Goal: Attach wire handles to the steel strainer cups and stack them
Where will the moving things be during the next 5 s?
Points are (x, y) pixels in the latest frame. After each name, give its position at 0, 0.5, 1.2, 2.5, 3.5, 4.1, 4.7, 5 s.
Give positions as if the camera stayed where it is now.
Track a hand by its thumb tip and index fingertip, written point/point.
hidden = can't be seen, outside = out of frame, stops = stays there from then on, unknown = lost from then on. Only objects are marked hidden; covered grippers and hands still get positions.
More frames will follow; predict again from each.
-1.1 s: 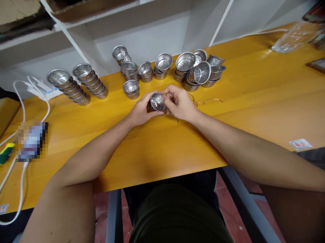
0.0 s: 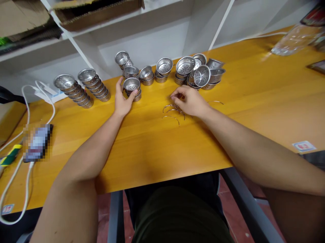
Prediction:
steel strainer cup: (132, 86) (132, 87) (152, 96) (151, 95) (159, 94) (147, 81) stops
short stack of steel strainer cups: (136, 96) (136, 96) (153, 105) (152, 104) (159, 104) (148, 94) stops
steel strainer cup: (131, 72) (131, 72) (131, 72) (131, 72) (131, 72) (129, 71) (157, 94) (157, 97)
left hand: (137, 93)/(124, 78) (137, 93)/(127, 80) (153, 107)/(150, 86) (140, 96)/(136, 81) (135, 94)/(126, 75) (134, 78)/(128, 75) (158, 101)/(152, 90) (161, 108)/(150, 86)
right hand: (170, 99)/(171, 100) (169, 100)/(170, 101) (158, 105)/(152, 88) (160, 106)/(155, 85) (163, 102)/(162, 96) (159, 108)/(159, 103) (156, 109)/(153, 103) (163, 100)/(159, 96)

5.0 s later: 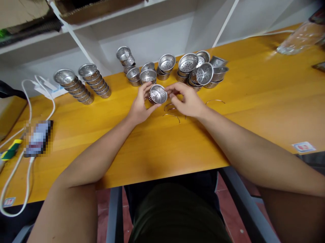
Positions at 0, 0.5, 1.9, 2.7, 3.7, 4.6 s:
steel strainer cup: (148, 77) (148, 77) (148, 77) (148, 77) (159, 89) (161, 91)
short stack of steel strainer cups: (149, 90) (149, 90) (149, 90) (149, 90) (159, 94) (160, 95)
steel strainer cup: (158, 95) (157, 98) (161, 104) (138, 74) (159, 78) (160, 80)
curved wire handle: hidden (163, 100) (168, 100) (170, 100) hidden hidden
left hand: (161, 105)/(151, 83) (163, 109)/(156, 86) (161, 107)/(163, 95) (145, 81)/(131, 63) (161, 87)/(157, 67) (161, 84)/(161, 69)
right hand: (164, 98)/(160, 94) (163, 108)/(161, 107) (160, 94)/(163, 96) (172, 100)/(167, 100) (164, 98)/(163, 73) (162, 98)/(158, 77)

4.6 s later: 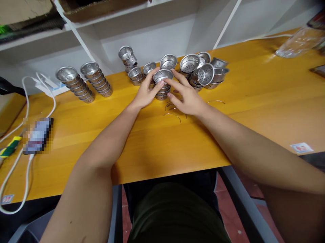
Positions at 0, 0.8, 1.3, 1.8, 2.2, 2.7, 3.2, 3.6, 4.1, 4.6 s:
short stack of steel strainer cups: (162, 95) (155, 87) stops
steel strainer cup: (163, 78) (160, 72) (160, 72) (160, 72) (160, 72) (160, 72) (160, 72) (160, 72) (160, 72) hidden
steel strainer cup: (135, 74) (133, 77) (133, 60) (180, 82) (174, 88) (170, 88) (173, 89) (173, 93) (172, 93) (155, 69)
curved wire handle: hidden hidden hidden hidden hidden hidden (181, 86) (176, 93) (179, 95) (172, 98)
left hand: (163, 84)/(162, 69) (137, 83)/(134, 80) (144, 66)/(134, 68) (178, 94)/(175, 90) (173, 99)/(170, 95) (172, 98)/(165, 76) (177, 100)/(170, 80) (181, 106)/(175, 84) (180, 105)/(171, 86) (164, 78)/(152, 60)
right hand: (164, 97)/(160, 77) (164, 103)/(161, 100) (164, 103)/(161, 98) (169, 96)/(167, 91) (175, 90)/(176, 74) (172, 94)/(171, 91) (179, 86)/(175, 87) (177, 87)/(172, 85) (182, 85)/(177, 80) (170, 94)/(172, 96)

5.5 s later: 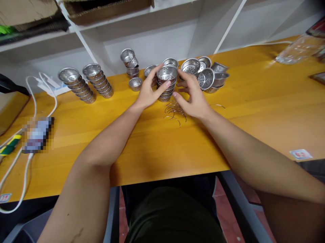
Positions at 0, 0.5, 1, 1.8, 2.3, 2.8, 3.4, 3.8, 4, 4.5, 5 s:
short stack of steel strainer cups: (165, 97) (164, 98) (162, 98) (157, 89) stops
steel strainer cup: (167, 74) (166, 75) (164, 75) (161, 70) stops
steel strainer cup: (135, 84) (135, 84) (135, 84) (132, 80) (173, 95) (173, 95) (174, 95) (171, 94) stops
left hand: (166, 82)/(163, 64) (163, 79)/(164, 64) (165, 77)/(165, 62) (139, 85)/(127, 74) (176, 107)/(172, 81) (173, 106)/(175, 84) (175, 106)/(174, 82) (173, 104)/(172, 82) (171, 103)/(171, 82) (170, 102)/(169, 83) (172, 105)/(172, 84)
right hand: (172, 97)/(174, 71) (172, 97)/(170, 72) (167, 100)/(170, 72) (165, 104)/(162, 97) (180, 93)/(175, 86) (167, 105)/(173, 104) (175, 89)/(169, 86) (171, 88)/(168, 86) (169, 88)/(167, 86) (166, 89)/(165, 87) (168, 87)/(167, 85)

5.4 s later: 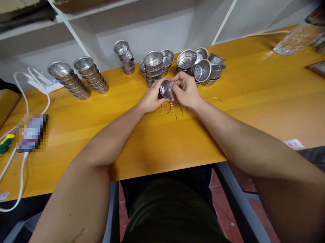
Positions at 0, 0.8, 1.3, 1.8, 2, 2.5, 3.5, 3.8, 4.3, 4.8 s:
short stack of steel strainer cups: (151, 82) (151, 82) (151, 82) (151, 82) (151, 82) (159, 88) stops
steel strainer cup: (166, 89) (166, 87) (139, 55) (148, 52) (154, 55) (161, 60) stops
curved wire handle: (172, 86) (185, 68) (167, 98) (167, 96) hidden hidden hidden hidden hidden hidden
left hand: (167, 99)/(167, 79) (171, 97)/(166, 77) (147, 64)/(138, 40) (154, 60)/(149, 38) (159, 65)/(155, 47) (163, 70)/(157, 44) (164, 67)/(161, 43) (157, 63)/(161, 47) (158, 64)/(161, 46) (159, 65)/(161, 47)
right hand: (164, 81)/(164, 82) (183, 68)/(180, 65) (165, 97)/(167, 97) (167, 95)/(168, 96) (165, 89)/(166, 86) (167, 92)/(169, 60) (165, 92)/(164, 63) (164, 93)/(166, 59) (167, 92)/(171, 55) (169, 89)/(172, 55)

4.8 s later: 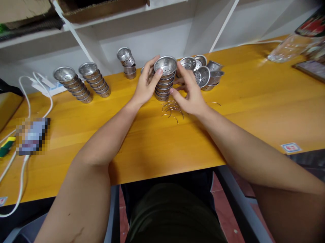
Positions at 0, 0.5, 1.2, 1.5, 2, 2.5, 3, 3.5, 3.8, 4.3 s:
short stack of steel strainer cups: (162, 95) (162, 95) (161, 89) (155, 91) (127, 78) (124, 81) stops
steel strainer cup: (166, 67) (164, 67) (163, 67) (155, 68) (119, 61) (117, 59) stops
steel strainer cup: (124, 55) (124, 55) (124, 55) (124, 55) (124, 55) (124, 55) (124, 55) (124, 55) (124, 53) (131, 55)
left hand: (161, 71)/(163, 54) (160, 72)/(162, 55) (166, 90)/(158, 66) (159, 93)/(153, 74) (131, 82)/(119, 71) (139, 70)/(123, 60) (155, 110)/(152, 108) (145, 111)/(144, 112) stops
right hand: (171, 94)/(173, 61) (171, 89)/(171, 61) (170, 97)/(174, 64) (172, 95)/(172, 73) (168, 96)/(167, 85) (168, 98)/(166, 85) (166, 101)/(157, 92) (130, 76)/(132, 58) (130, 74)/(131, 61) (125, 68)/(135, 63)

